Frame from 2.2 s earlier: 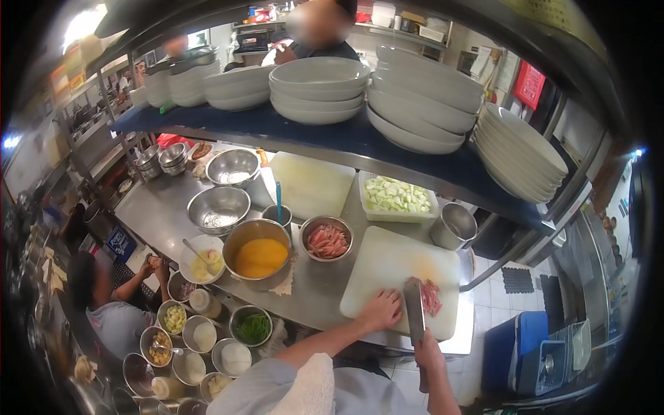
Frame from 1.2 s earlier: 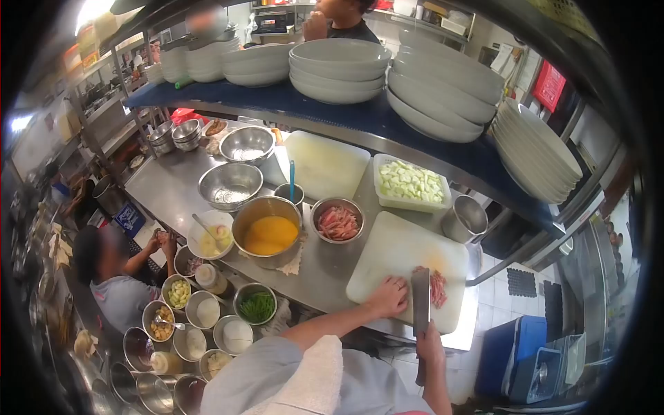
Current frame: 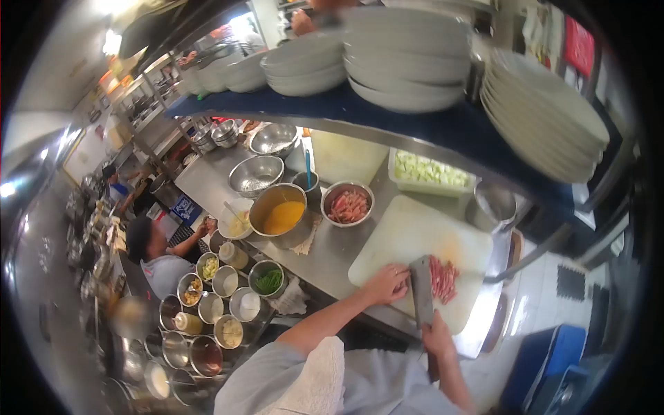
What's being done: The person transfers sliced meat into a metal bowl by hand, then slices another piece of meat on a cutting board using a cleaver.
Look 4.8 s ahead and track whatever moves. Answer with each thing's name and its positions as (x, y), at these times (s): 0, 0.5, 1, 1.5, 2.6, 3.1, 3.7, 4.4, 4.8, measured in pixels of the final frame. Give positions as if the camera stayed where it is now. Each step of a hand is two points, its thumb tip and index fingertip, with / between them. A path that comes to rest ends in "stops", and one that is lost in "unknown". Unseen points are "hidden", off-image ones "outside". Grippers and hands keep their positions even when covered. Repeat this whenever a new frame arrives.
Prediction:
steel cleaver: (422, 293) (420, 288) (411, 281) (464, 278) (411, 280) (408, 294) (405, 264) (408, 286) (408, 291)
left hand: (404, 288)/(408, 274) (391, 277)/(395, 269) (391, 284)/(398, 276) (415, 303)/(418, 302) (392, 282)/(399, 275) stops
right hand: (425, 325)/(432, 315) (422, 322)/(427, 313) (416, 318)/(419, 311) (457, 318)/(461, 316) (416, 319)/(420, 312) (414, 336)/(416, 326) (410, 307)/(413, 300) (415, 327)/(418, 319) (415, 329)/(418, 319)

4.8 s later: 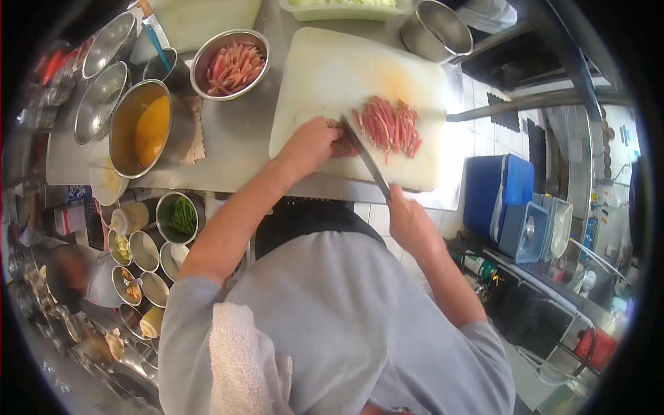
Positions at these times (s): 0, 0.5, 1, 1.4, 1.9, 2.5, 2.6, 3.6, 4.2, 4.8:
steel cleaver: (365, 156) (372, 148) (365, 157) (358, 151) (368, 132) (347, 137) (360, 155) (358, 127) (363, 137) (353, 131)
right hand: (393, 206)/(393, 192) (399, 189)/(402, 179) (396, 208)/(398, 199) (393, 206)/(389, 191) (396, 175)/(399, 167) (385, 192)/(380, 173) (396, 209)/(391, 190) (385, 169)/(388, 157) (388, 181)/(392, 169) (381, 177)/(383, 167)

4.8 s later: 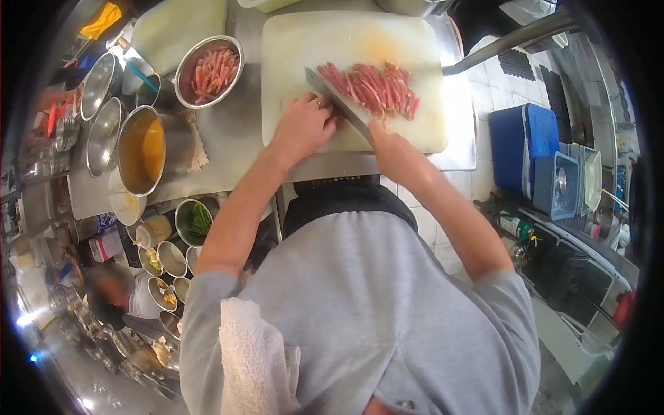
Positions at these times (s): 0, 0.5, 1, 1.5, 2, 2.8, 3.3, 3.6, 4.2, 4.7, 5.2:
steel cleaver: (339, 105) (364, 96) (360, 96) (347, 125) (335, 116) (338, 120) (335, 120) (336, 112) (337, 121) (332, 117) (320, 87)
piece of raw meat: (335, 117) (330, 117) (330, 122) (327, 124) (328, 122) (326, 126) (325, 124) (324, 123) (323, 127) (321, 126) (326, 120)
left hand: (333, 120)/(332, 113) (335, 116)/(330, 105) (325, 127)/(325, 116) (326, 125)/(327, 115) (323, 127)/(325, 115) (323, 127)/(325, 119) (318, 128)/(322, 120) (318, 126)/(322, 119) (320, 131)/(324, 124) stops
right hand: (379, 146)/(380, 135) (398, 136)/(401, 123) (396, 138)/(395, 118) (398, 173)/(391, 158) (383, 160)/(376, 146) (387, 162)/(385, 151) (381, 157)/(380, 148) (376, 150)/(377, 136) (382, 155)/(380, 139) (376, 150)/(376, 142) (363, 116)/(362, 104)

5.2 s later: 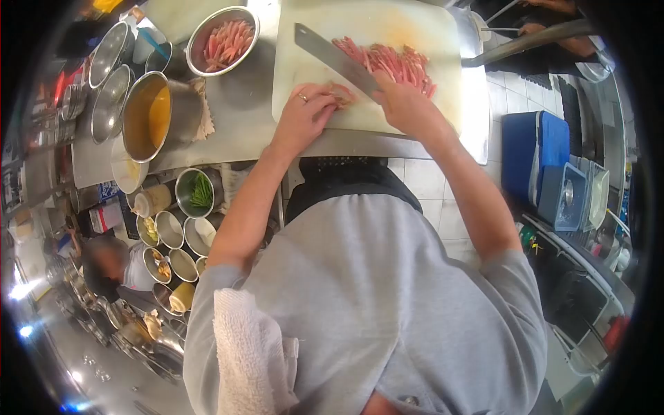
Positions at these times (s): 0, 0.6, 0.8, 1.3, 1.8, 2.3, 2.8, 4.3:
steel cleaver: (336, 61) (342, 84) (315, 67) (344, 66) (327, 79) (323, 78) (312, 65) (360, 80)
left hand: (331, 107)/(334, 99) (328, 105)/(332, 93) (330, 105)/(336, 92) (331, 105)/(334, 94) (331, 103)/(334, 95) (330, 101)/(332, 94) (332, 102)/(334, 95) (338, 79)/(342, 74)
right hand: (378, 95)/(378, 82) (384, 124)/(383, 113) (359, 106)/(360, 97) (385, 106)/(385, 93) (375, 115)/(377, 106) (368, 111)/(366, 101) (351, 100)/(352, 82) (398, 118)/(398, 106)

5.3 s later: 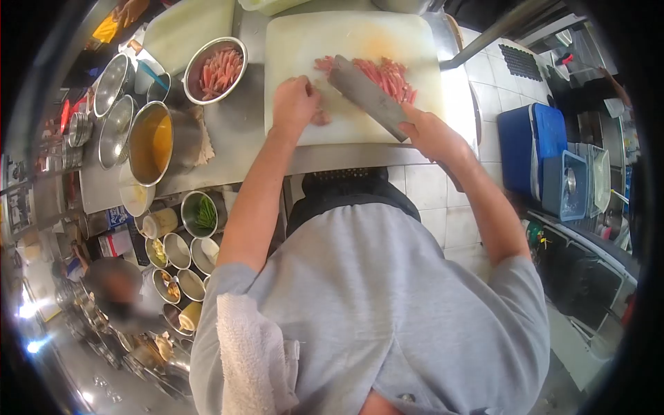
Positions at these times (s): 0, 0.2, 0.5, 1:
steel cleaver: (368, 96) (376, 82) (384, 66) (390, 101)
pile of sliced meat strips: (379, 79) (379, 79) (364, 82) (378, 76)
left hand: (313, 91)/(306, 90) (316, 91)/(311, 83) (330, 89)/(331, 80) (379, 97)/(375, 58)
right hand: (403, 126)/(405, 116) (411, 116)/(412, 112) (420, 113)/(414, 95) (420, 124)/(417, 116)

